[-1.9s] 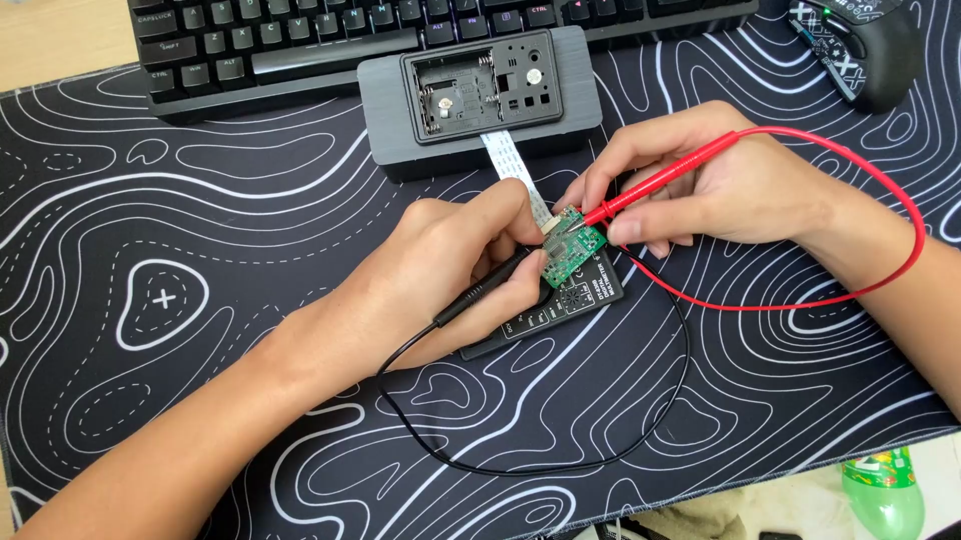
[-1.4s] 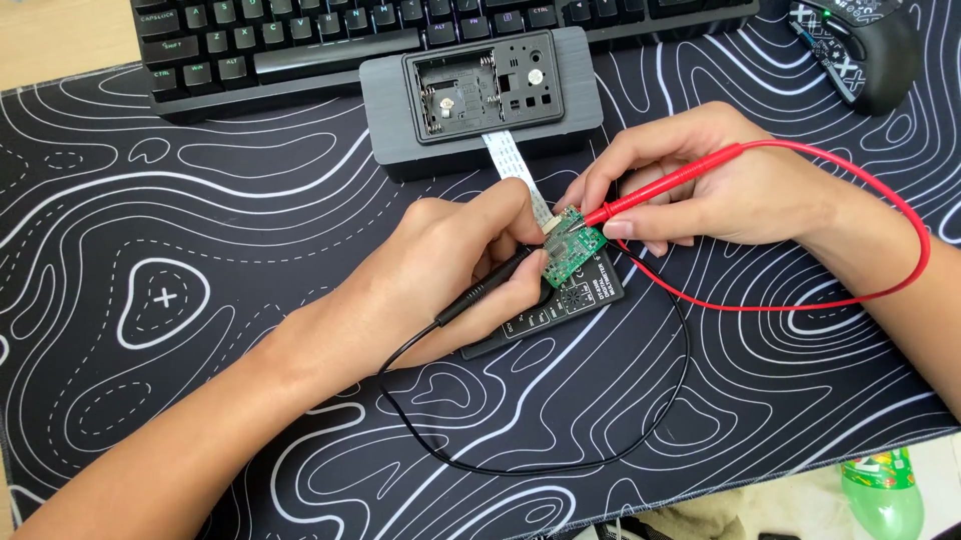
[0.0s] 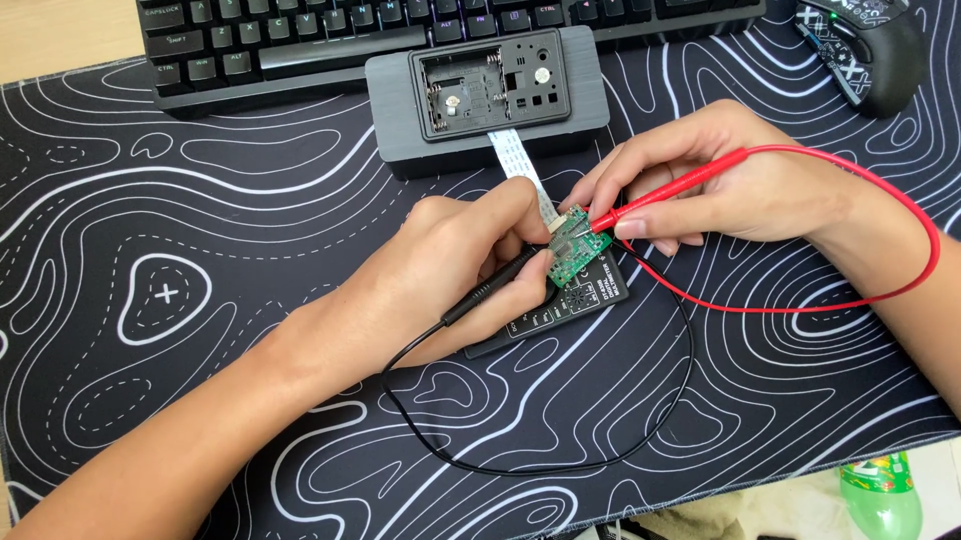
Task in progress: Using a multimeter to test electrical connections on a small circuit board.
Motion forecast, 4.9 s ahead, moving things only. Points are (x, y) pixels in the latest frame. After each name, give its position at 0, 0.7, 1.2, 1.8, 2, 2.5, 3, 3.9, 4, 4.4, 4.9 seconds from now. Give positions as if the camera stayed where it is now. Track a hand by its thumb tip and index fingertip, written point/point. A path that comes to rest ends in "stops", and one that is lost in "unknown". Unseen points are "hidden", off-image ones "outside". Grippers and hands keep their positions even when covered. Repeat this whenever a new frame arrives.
red multimeter probe: (670, 189) (663, 187) (673, 179) (679, 173) (672, 175) (659, 190) (672, 182) (658, 169) (646, 157) (651, 145) (661, 159)
left hand: (548, 263)/(531, 255) (545, 261)/(529, 257) (548, 263)/(528, 258) (547, 263)/(530, 259) (546, 261)/(526, 257) (548, 262)/(531, 258) (548, 263)/(528, 258) (552, 262)/(533, 257) (546, 261)/(530, 256) (540, 257)/(516, 255) (526, 265)/(509, 266)
right hand: (624, 232)/(599, 217) (620, 227)/(592, 215) (626, 210)/(609, 208) (632, 206)/(620, 206) (624, 211)/(604, 209) (614, 230)/(585, 216) (622, 215)/(600, 208) (592, 209)/(573, 210) (593, 205)/(574, 208) (602, 197)/(582, 204) (611, 206)/(606, 211)

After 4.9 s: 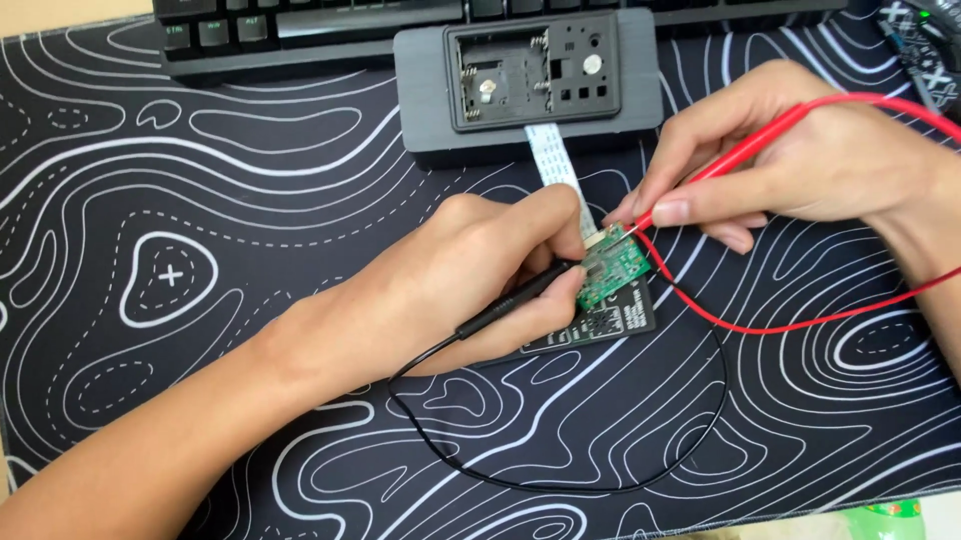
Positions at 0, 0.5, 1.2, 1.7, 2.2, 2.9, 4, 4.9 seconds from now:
red multimeter probe: (721, 165) (714, 207) (716, 207) (714, 211) (720, 209) (720, 293) (763, 252) (733, 232)
black multimeter probe: (509, 301) (497, 304) (492, 298) (493, 301) (490, 302) (493, 295) stops
small green circuit board: (611, 267) (602, 288) stops
left hand: (563, 276)/(547, 280) (566, 298)/(532, 314) (551, 293)/(530, 314) (564, 287)/(531, 310) (551, 291)/(527, 310) (574, 286)/(535, 301) (566, 291)/(537, 298) (578, 290)/(538, 297)
right hand: (657, 213)/(650, 217) (647, 257)/(629, 247) (640, 246)/(636, 253) (643, 250)/(634, 253) (646, 249)/(640, 253) (617, 312)/(607, 288) (653, 262)/(658, 259) (644, 264)/(636, 258)

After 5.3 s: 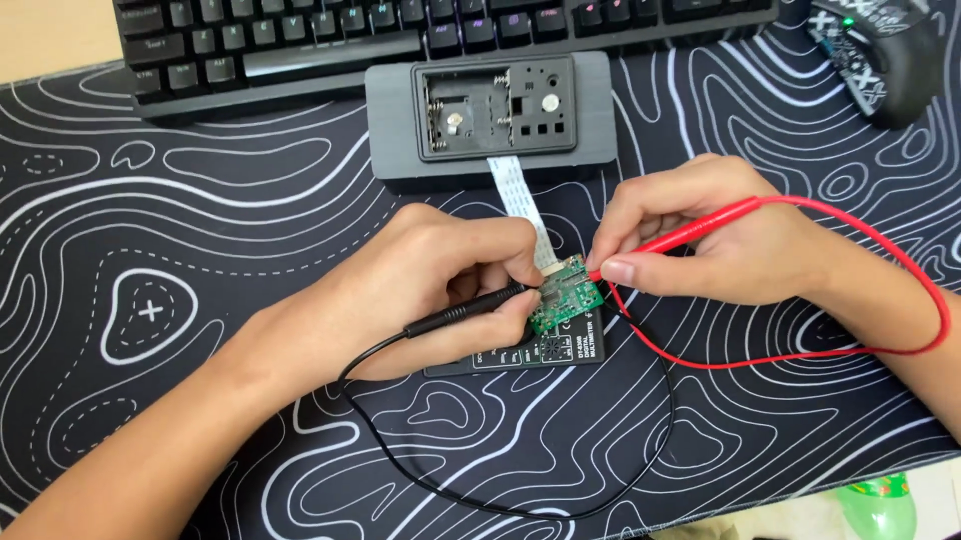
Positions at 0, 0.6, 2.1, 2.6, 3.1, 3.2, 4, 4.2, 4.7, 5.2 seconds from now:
red multimeter probe: (676, 237) (679, 225) (690, 239) (691, 237) (684, 266) (684, 269) (688, 260) (686, 257) stops
left hand: (539, 302)/(504, 319) (537, 301)/(504, 318) (507, 307)/(496, 320) (536, 305)/(504, 317) (528, 304)/(501, 316) (529, 305)/(501, 321) (538, 305)/(502, 322) stops
right hand: (604, 274)/(598, 268) (605, 256)/(602, 260) (607, 267)/(602, 261) (607, 264)/(605, 261) (581, 280)/(595, 280) (584, 277)/(596, 282) (591, 260)/(606, 273) stops

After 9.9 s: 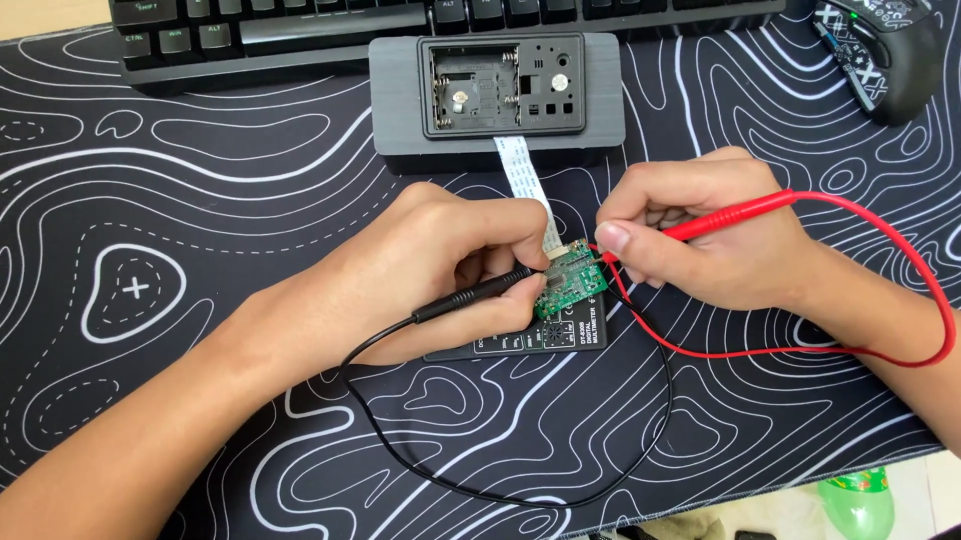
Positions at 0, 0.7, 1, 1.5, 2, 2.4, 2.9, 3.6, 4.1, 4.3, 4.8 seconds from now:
red multimeter probe: (698, 226) (698, 230) (694, 230) (690, 235) (690, 236) (687, 239) (685, 237) (670, 237) (679, 226) (680, 225) (688, 222)
right hand: (599, 226)/(615, 251) (598, 229)/(609, 252) (595, 230)/(610, 250) (592, 234)/(608, 254) (592, 237)/(604, 257) (589, 241)/(601, 257) (587, 242)/(603, 258) (585, 276)/(590, 262) (600, 274)/(591, 259) (602, 274)/(594, 256) (607, 272)/(603, 255)

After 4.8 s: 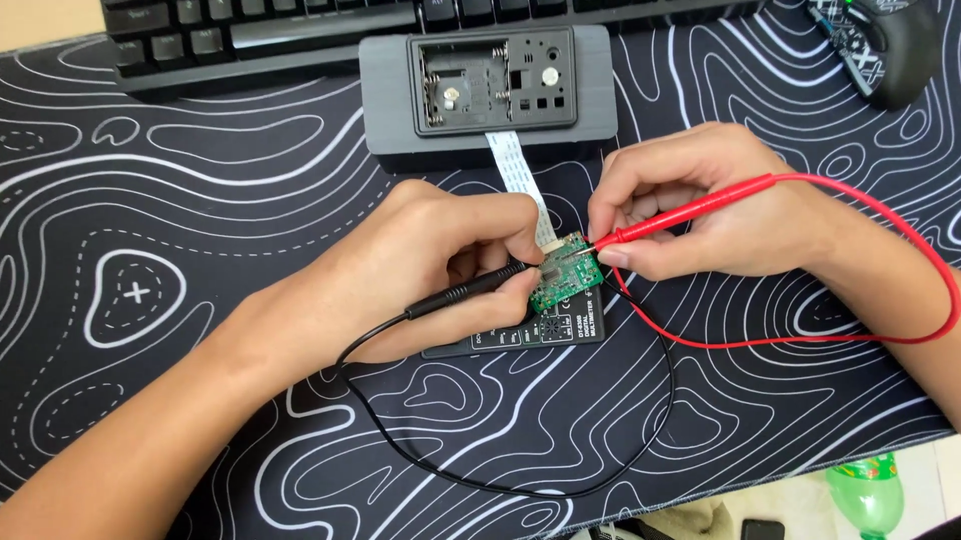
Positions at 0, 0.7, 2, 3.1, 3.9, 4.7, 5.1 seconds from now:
red multimeter probe: (685, 212) (679, 222) (679, 234) (676, 247) (689, 228) (683, 225) (690, 218)
right hand: (605, 264)/(600, 247) (594, 269)/(592, 254) (589, 277)/(588, 265) (579, 276)/(585, 273) (592, 273)/(599, 264) (589, 274)/(595, 262) (597, 268)/(605, 259)

